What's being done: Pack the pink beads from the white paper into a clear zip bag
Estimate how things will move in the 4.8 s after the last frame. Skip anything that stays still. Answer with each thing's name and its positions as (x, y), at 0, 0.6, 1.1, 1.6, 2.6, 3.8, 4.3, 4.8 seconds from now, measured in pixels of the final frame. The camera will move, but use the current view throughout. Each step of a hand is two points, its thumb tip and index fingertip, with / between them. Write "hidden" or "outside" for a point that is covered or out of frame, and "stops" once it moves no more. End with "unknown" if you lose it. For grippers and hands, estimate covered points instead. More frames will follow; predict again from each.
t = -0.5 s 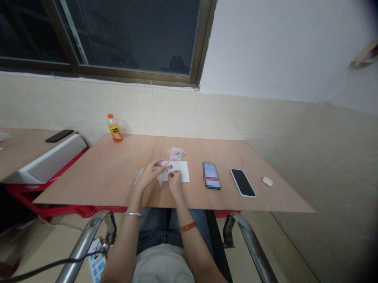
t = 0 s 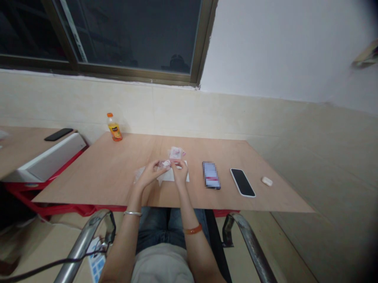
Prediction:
right hand: (172, 161)/(172, 162) (175, 159)/(170, 159) (171, 169)/(170, 168) (168, 170)/(167, 171) (171, 159)/(170, 158) (170, 173)/(167, 170) (167, 170)/(167, 169) (170, 162)/(170, 162)

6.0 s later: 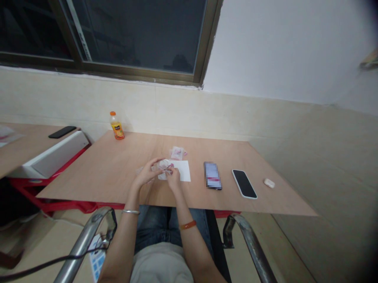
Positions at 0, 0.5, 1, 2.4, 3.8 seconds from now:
right hand: (167, 171)/(166, 169) (167, 171)/(165, 171) (171, 158)/(171, 159) (165, 171)/(165, 171) (176, 162)/(175, 160)

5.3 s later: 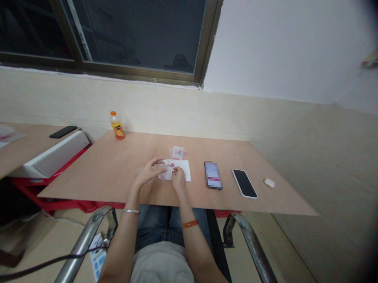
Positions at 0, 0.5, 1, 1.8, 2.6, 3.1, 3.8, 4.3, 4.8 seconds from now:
clear zip bag: (163, 169) (164, 170) (164, 170) (168, 169) (169, 167) (171, 166) (172, 170) stops
left hand: (166, 169)/(165, 160) (168, 171)/(166, 162) (168, 169)/(166, 161) (168, 161)/(167, 160) (166, 158)/(167, 162) (169, 159)/(170, 164) (175, 161)/(173, 162) (175, 161)/(174, 165) (173, 162)/(171, 166)
right hand: (175, 172)/(173, 169) (176, 158)/(176, 157) (170, 162)/(169, 160) (176, 158)/(174, 158) (175, 158)/(174, 160) (178, 158)/(177, 162) (176, 161)/(176, 167) (177, 162)/(179, 169) (177, 163)/(185, 172)

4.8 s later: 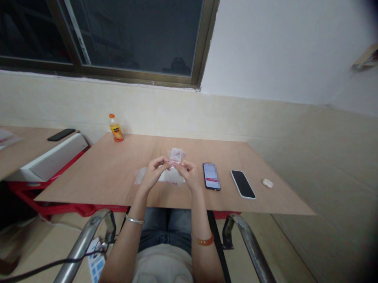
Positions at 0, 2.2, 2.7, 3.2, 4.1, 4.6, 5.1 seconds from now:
clear zip bag: (172, 171) (176, 155) stops
clear zip bag: hidden hidden hidden (146, 174) (148, 175) (157, 175) (162, 172)
left hand: (171, 164)/(169, 168) (174, 164)/(173, 162) (160, 155)/(158, 154) (144, 180)/(140, 178) (146, 175)/(147, 176) (164, 170)/(161, 175) (164, 165)/(163, 170)
right hand: (175, 164)/(183, 173) (177, 163)/(176, 160) (174, 158)/(173, 155) unknown

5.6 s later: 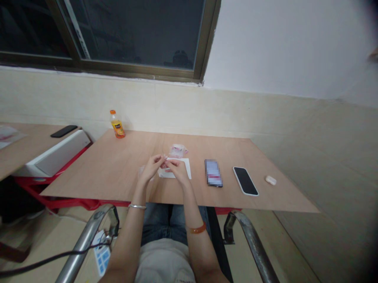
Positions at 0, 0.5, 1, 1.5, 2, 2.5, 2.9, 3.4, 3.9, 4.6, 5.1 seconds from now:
clear zip bag: (166, 165) (168, 163) (169, 162) (172, 158) (173, 159) (170, 156) (166, 154) (168, 163) (168, 166) (157, 162) (157, 162)
left hand: (167, 158)/(164, 165) (169, 159)/(167, 164) (168, 157)/(168, 163) (172, 156)/(173, 163) (172, 158)/(171, 164) (173, 159)/(172, 166) (173, 160)/(172, 166) (171, 162)/(173, 161) (172, 170)/(175, 158) (165, 160)/(159, 156) (164, 163)/(160, 153)
right hand: (165, 162)/(162, 165) (167, 161)/(166, 163) (169, 161)/(167, 167) (173, 159)/(171, 164) (177, 160)/(176, 164) (173, 161)/(174, 160) (176, 163)/(171, 161) (171, 167)/(171, 159) (170, 166)/(168, 162) (172, 166)/(171, 163) (172, 169)/(172, 164)

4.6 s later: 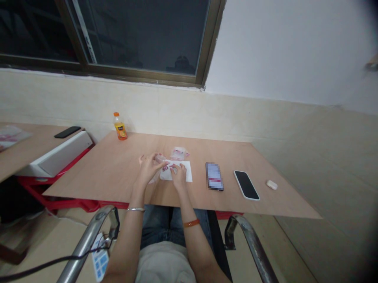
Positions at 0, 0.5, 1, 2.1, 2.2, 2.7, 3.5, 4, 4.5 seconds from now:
clear zip bag: (158, 164) (158, 164) (159, 166) (166, 168) stops
left hand: (167, 162)/(161, 158) (166, 166)/(162, 155) (166, 167)/(163, 155) (171, 172)/(169, 161) (172, 171)/(171, 161) (171, 169)/(168, 157) (171, 169)/(167, 157) (171, 169)/(167, 157) (172, 169)/(170, 162)
right hand: (173, 169)/(172, 166) (173, 172)/(173, 166) (171, 172)/(172, 169) (176, 159)/(176, 160) (174, 160)/(173, 160) (181, 158)/(179, 156) (175, 165)/(174, 164) (174, 165)/(175, 164) unknown

